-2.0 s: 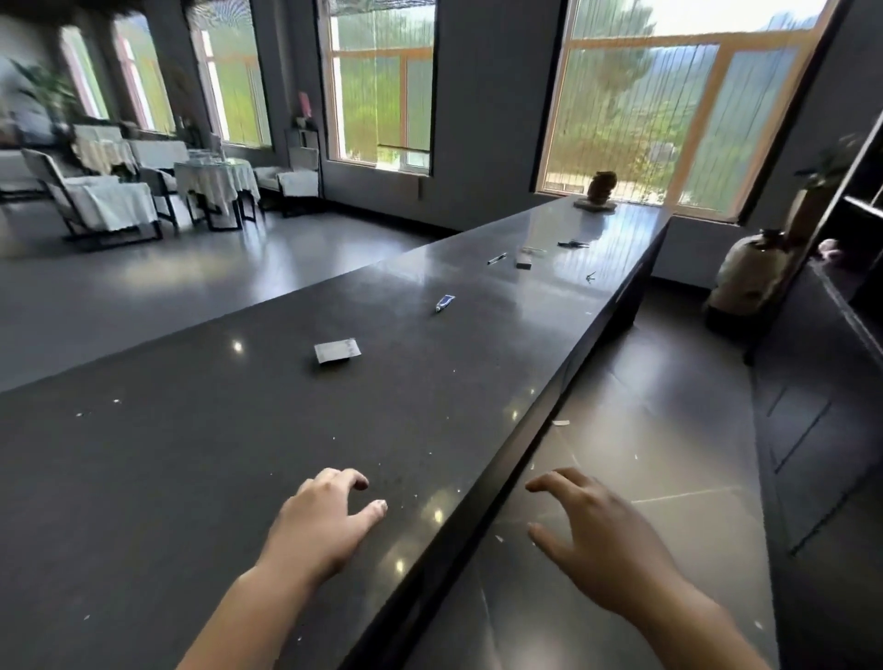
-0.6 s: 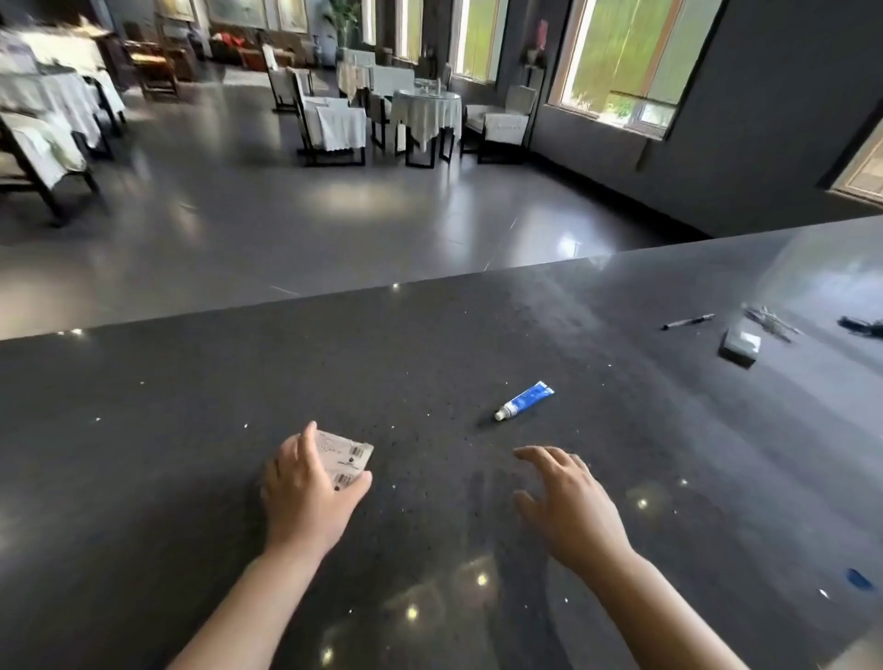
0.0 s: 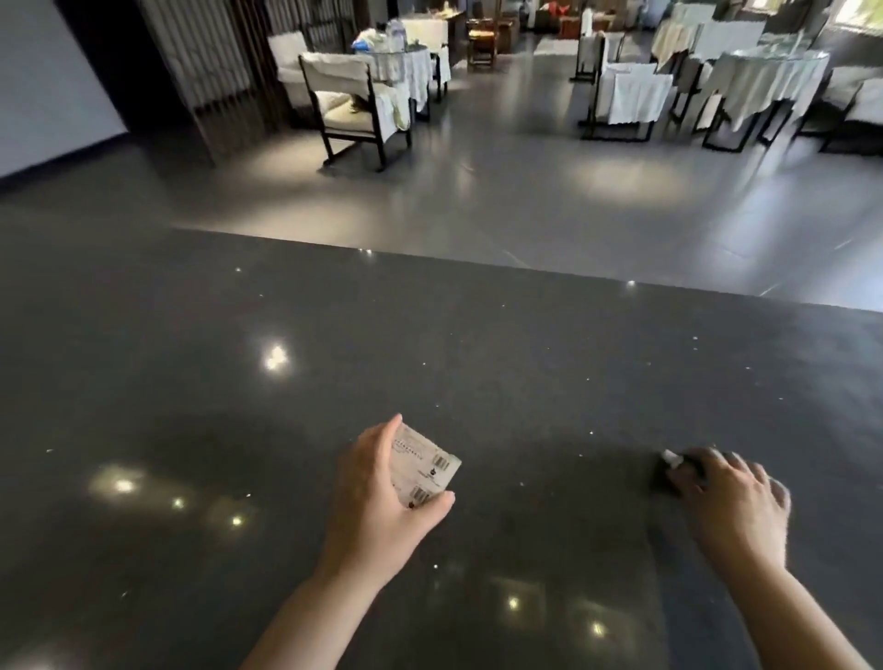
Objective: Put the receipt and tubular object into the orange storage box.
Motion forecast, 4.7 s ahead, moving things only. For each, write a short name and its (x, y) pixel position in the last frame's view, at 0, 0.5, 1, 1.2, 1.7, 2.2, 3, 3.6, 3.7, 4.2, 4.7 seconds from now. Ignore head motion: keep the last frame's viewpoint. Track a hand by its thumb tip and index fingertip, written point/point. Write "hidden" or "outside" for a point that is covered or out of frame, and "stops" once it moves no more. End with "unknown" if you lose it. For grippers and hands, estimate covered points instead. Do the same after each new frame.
white receipt with barcodes: (421, 466) outside outside outside outside outside outside outside outside outside hidden
blue tube with white cap: (682, 466) (246, 537) outside outside outside outside outside outside outside outside hidden
left hand: (446, 499)/(401, 417) (98, 636)/(9, 544) outside outside outside outside outside outside outside outside outside
right hand: (680, 471)/(685, 470) (228, 545)/(220, 535) outside outside outside outside outside outside outside outside outside

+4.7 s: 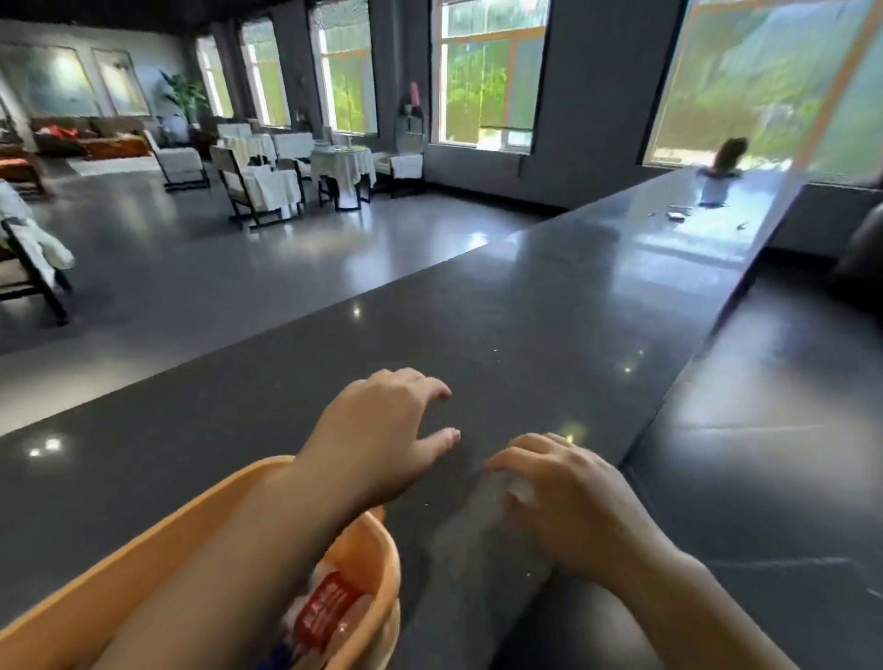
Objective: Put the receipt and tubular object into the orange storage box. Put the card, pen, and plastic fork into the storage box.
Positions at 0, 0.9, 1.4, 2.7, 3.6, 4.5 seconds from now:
teal card box: (677, 215) (677, 215) (677, 215) (677, 215) (677, 215) (701, 223)
blue binder clip: (741, 225) (741, 225) (741, 225) (741, 225) (741, 225) (714, 206)
left hand: (466, 421)/(459, 378) (795, 349)/(775, 341) (795, 269)/(783, 265) (781, 215)/(770, 216) (722, 216)/(711, 214) (702, 226)/(691, 216)
right hand: (497, 490)/(483, 464) (882, 368)/(870, 353) (847, 283)/(843, 278) (826, 219)/(822, 218) (754, 218)/(743, 213) (714, 206)/(714, 206)

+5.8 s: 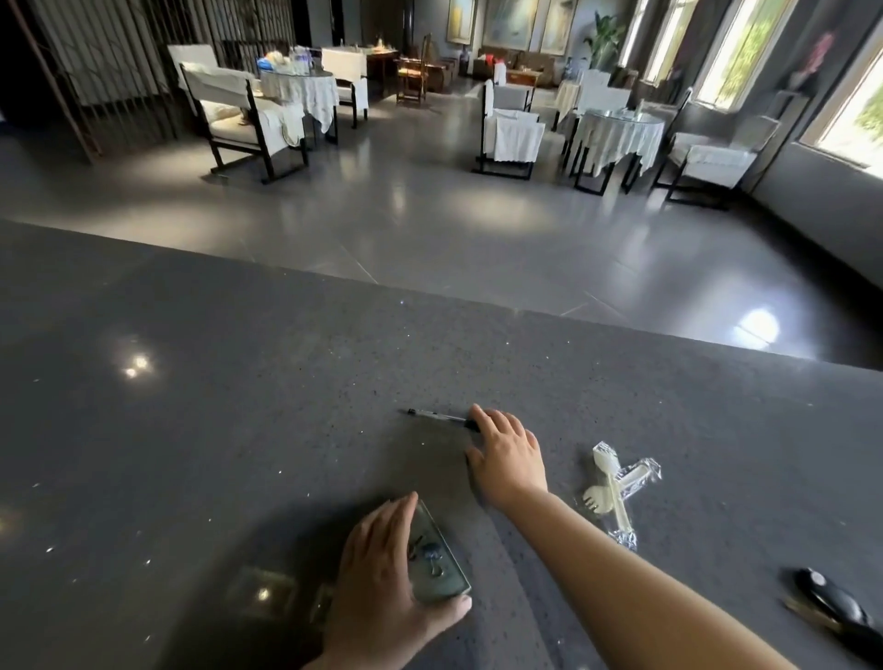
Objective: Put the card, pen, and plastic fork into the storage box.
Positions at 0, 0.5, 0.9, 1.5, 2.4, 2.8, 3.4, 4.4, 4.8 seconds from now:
teal card box: (432, 557) (451, 535) (454, 538) (455, 539) (439, 593) outside hidden hidden hidden
blue binder clip: (432, 558) (451, 532) (450, 533) (454, 533) (435, 585) outside hidden hidden hidden
black and clear pen: (453, 419) (540, 505) (540, 505) (533, 489) (578, 568) (287, 624) outside hidden hidden
wrapped white plastic forks: (617, 490) (617, 490) (613, 472) (546, 492) (579, 566) (305, 622) outside hidden hidden
left hand: (472, 600)/(412, 481) (480, 596)/(440, 493) (480, 601)/(443, 493) (488, 585)/(442, 490) (488, 662)/(427, 516) outside/(68, 669) unknown
right hand: (469, 441)/(475, 402) (549, 496)/(579, 488) (606, 478)/(634, 460) (520, 511)/(566, 491) (581, 585)/(604, 580) (315, 634)/(334, 624) outside outside unknown

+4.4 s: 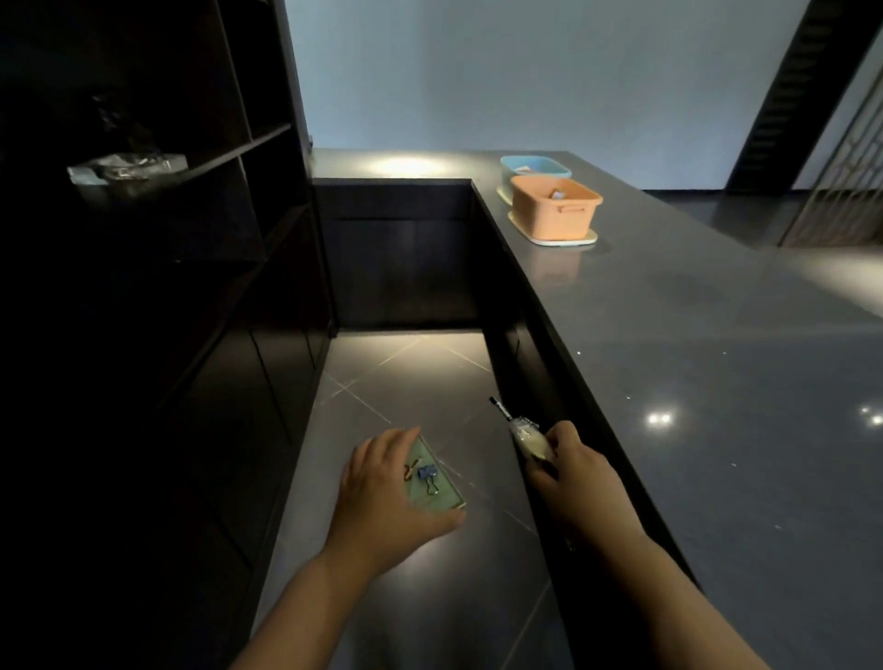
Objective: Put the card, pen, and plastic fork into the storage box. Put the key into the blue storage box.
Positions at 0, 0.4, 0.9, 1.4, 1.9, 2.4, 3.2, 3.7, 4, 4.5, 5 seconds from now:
teal card box: (429, 479) (391, 327) (428, 253) (447, 209) (476, 167) (519, 150) (536, 146) (522, 164) stops
blue binder clip: (428, 475) (390, 325) (428, 252) (447, 209) (478, 168) (521, 152) (537, 152) (520, 169) (518, 175) hidden hidden
black and clear pen: (524, 435) (460, 303) (482, 236) (490, 191) (534, 158) (545, 190) hidden hidden hidden hidden hidden
wrapped white plastic forks: (533, 441) (462, 301) (483, 231) (489, 186) (530, 153) (545, 181) (537, 183) hidden hidden hidden hidden
left hand: (467, 518)/(424, 422) (409, 344)/(392, 296) (440, 262)/(430, 233) (453, 217)/(453, 199) (478, 175)/(488, 159) (520, 161)/(531, 142) (537, 154)/(549, 141) (516, 172)/(537, 161) (514, 178)/(541, 165) (533, 149)/(540, 145) (553, 156)/(561, 155)
right hand: (529, 460)/(547, 453) (463, 321)/(475, 316) (484, 248)/(492, 244) (489, 202)/(495, 199) (533, 168)/(541, 165) (546, 195)/(550, 195) (543, 170)/(553, 171) (529, 155)/(536, 156) (528, 153)/(534, 154) (534, 160)/(540, 162) (546, 167)/(555, 170)

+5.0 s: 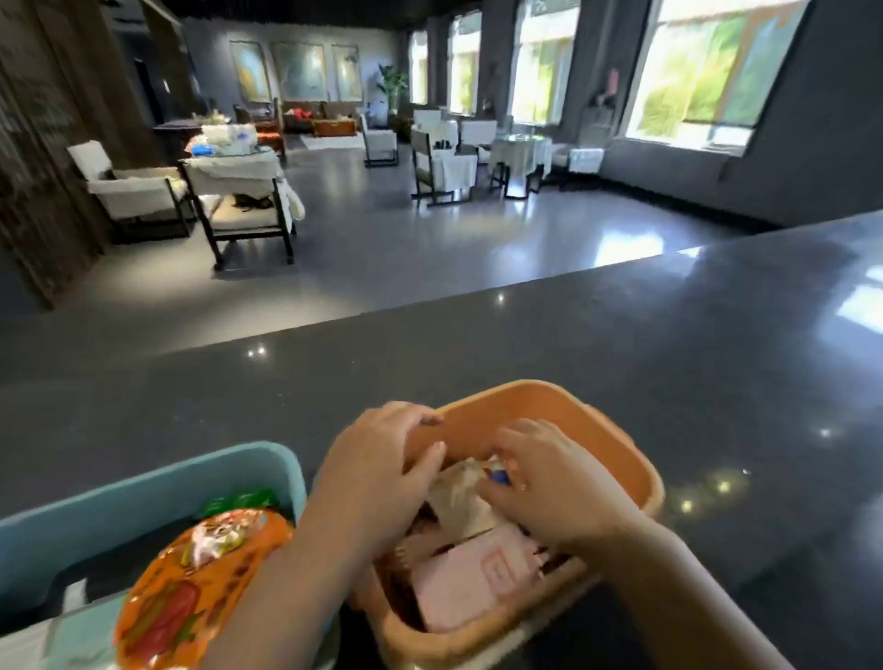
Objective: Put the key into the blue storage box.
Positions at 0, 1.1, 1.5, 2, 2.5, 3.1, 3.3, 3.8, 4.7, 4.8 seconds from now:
left hand: (446, 437)/(451, 411) outside outside outside outside outside outside outside outside outside
right hand: (469, 472)/(469, 450) outside outside outside outside outside outside outside outside outside

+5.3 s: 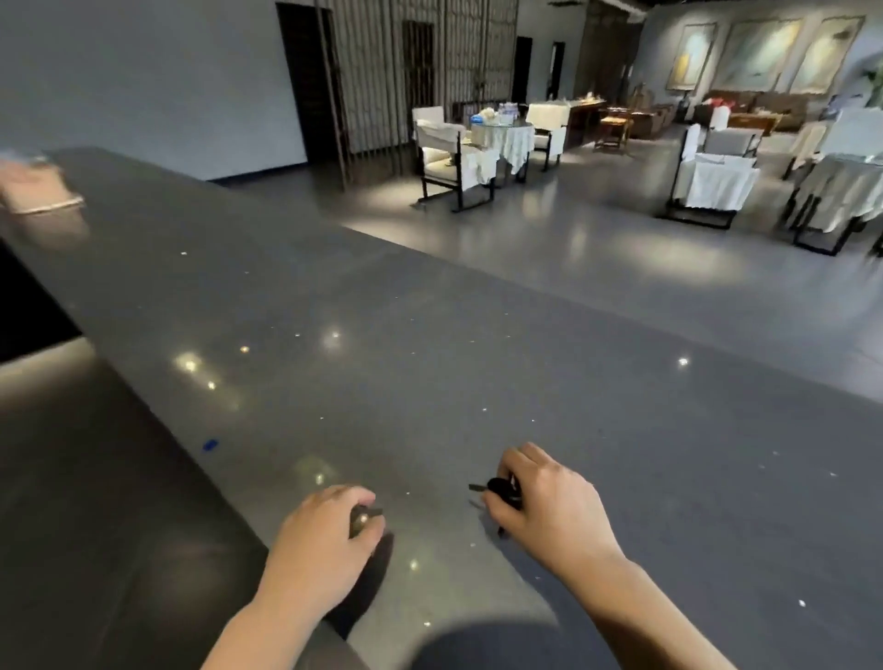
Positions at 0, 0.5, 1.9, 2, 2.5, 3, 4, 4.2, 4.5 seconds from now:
bunch of keys with black fob: (504, 492) (131, 463) outside outside outside outside outside outside outside
left hand: (384, 508)/(382, 489) outside outside outside outside outside outside outside outside
right hand: (483, 487)/(506, 486) (106, 476)/(131, 461) outside outside outside outside outside outside outside

